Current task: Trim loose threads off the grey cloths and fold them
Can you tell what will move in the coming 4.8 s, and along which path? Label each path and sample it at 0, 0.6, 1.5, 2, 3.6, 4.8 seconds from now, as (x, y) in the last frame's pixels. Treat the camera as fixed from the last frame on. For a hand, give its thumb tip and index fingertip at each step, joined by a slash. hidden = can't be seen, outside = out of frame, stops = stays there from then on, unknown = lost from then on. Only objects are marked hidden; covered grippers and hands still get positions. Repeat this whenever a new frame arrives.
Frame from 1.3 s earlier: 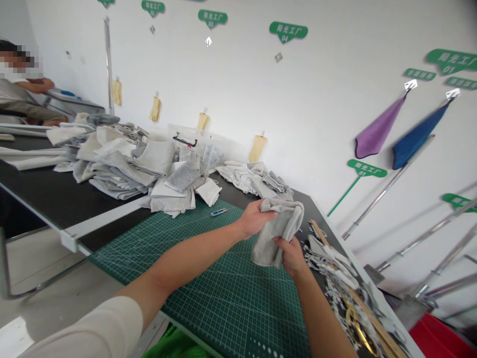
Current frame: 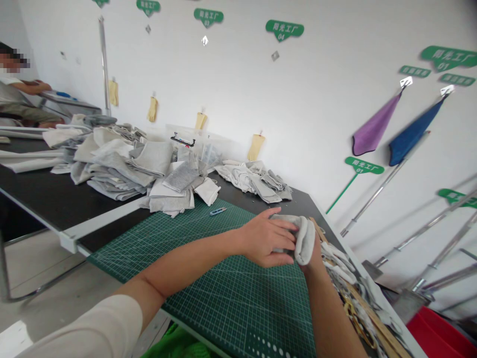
small grey cloth: (300, 237) (295, 222) (286, 222) (258, 226) hidden (175, 160)
left hand: (287, 262)/(301, 264) (286, 241)/(295, 241) (277, 219)/(279, 213) (247, 220)/(250, 221) unknown
right hand: (297, 223)/(294, 218) (288, 225)/(290, 215) (280, 224)/(284, 215) (275, 226)/(274, 221) (265, 238)/(264, 237) (264, 239)/(263, 237)

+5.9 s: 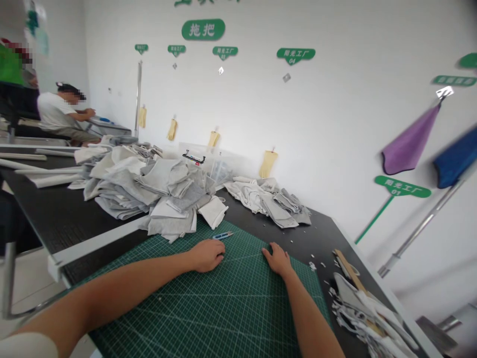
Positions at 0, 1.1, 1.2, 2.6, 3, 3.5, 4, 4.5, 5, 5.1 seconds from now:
right hand: (265, 249)/(270, 244) (271, 234)/(277, 234) (271, 234)/(277, 233) (275, 223)/(283, 223) (274, 224)/(282, 222) (277, 222)/(282, 222) (271, 222)/(276, 220) (275, 220)/(280, 220) (282, 205)/(288, 202) (286, 201)/(294, 198)

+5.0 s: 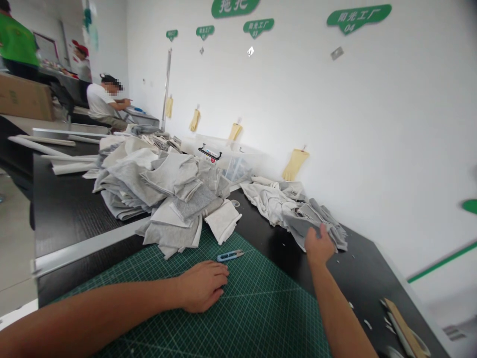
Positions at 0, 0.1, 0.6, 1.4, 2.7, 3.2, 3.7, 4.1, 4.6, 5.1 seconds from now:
grey rectangular cloth: (303, 230) (309, 232) (347, 259) (290, 328) outside outside outside outside outside outside
left hand: (221, 295)/(229, 289) (221, 295)/(228, 289) (223, 296)/(237, 279) (244, 303)/(260, 295) outside (253, 333)/(254, 314) (260, 316)/(265, 297) outside/(269, 337) (235, 251)/(239, 243) (222, 219)/(220, 220)
right hand: (314, 229)/(324, 225) (322, 227)/(335, 222) (406, 289)/(416, 262) outside outside outside unknown

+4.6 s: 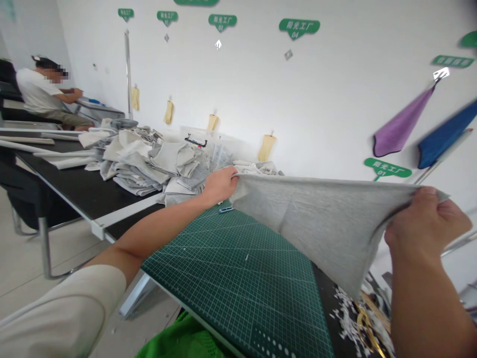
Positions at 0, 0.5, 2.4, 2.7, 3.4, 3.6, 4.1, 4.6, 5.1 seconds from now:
grey rectangular cloth: (313, 219) (284, 213) (271, 223) (262, 243) (262, 242) (262, 242) (265, 244) (266, 252) (278, 276)
left hand: (236, 177)/(237, 177) (229, 163)/(227, 165) (224, 166)/(227, 171) (248, 191)/(246, 201) (269, 243)/(276, 226) (268, 245)/(271, 235) (270, 254)/(277, 229) (260, 271)/(253, 278) (259, 237)/(268, 229)

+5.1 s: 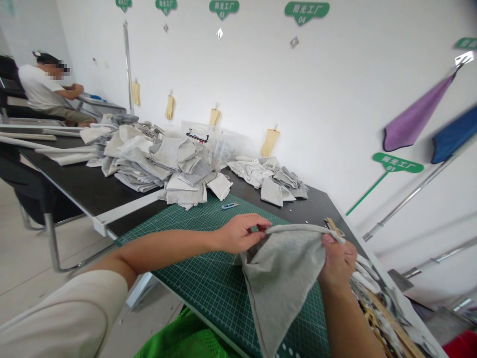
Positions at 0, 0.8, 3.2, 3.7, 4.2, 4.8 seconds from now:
grey rectangular cloth: (283, 276) (282, 278) (287, 264) (287, 264) (294, 273) (304, 268)
left hand: (263, 236)/(272, 227) (254, 252)/(256, 254) (273, 257)/(267, 250) (263, 224)/(270, 208) (266, 241)/(254, 241) (272, 245)/(251, 243)
right hand: (323, 233)/(328, 255) (325, 231)/(332, 254) (349, 225)/(341, 231) unknown

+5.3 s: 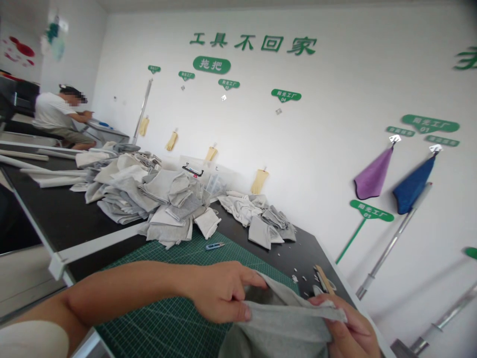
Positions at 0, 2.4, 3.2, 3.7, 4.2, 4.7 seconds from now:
grey rectangular cloth: (282, 326) (266, 318) (270, 307) (258, 313) (251, 312) (264, 286)
left hand: (249, 320)/(233, 314) (239, 267)/(228, 267) (241, 259)/(236, 252) (250, 251)/(249, 247) (244, 260)/(245, 259) (254, 238)/(253, 236)
right hand: (325, 310)/(315, 305) (342, 298)/(348, 284) (347, 307)/(359, 295) unknown

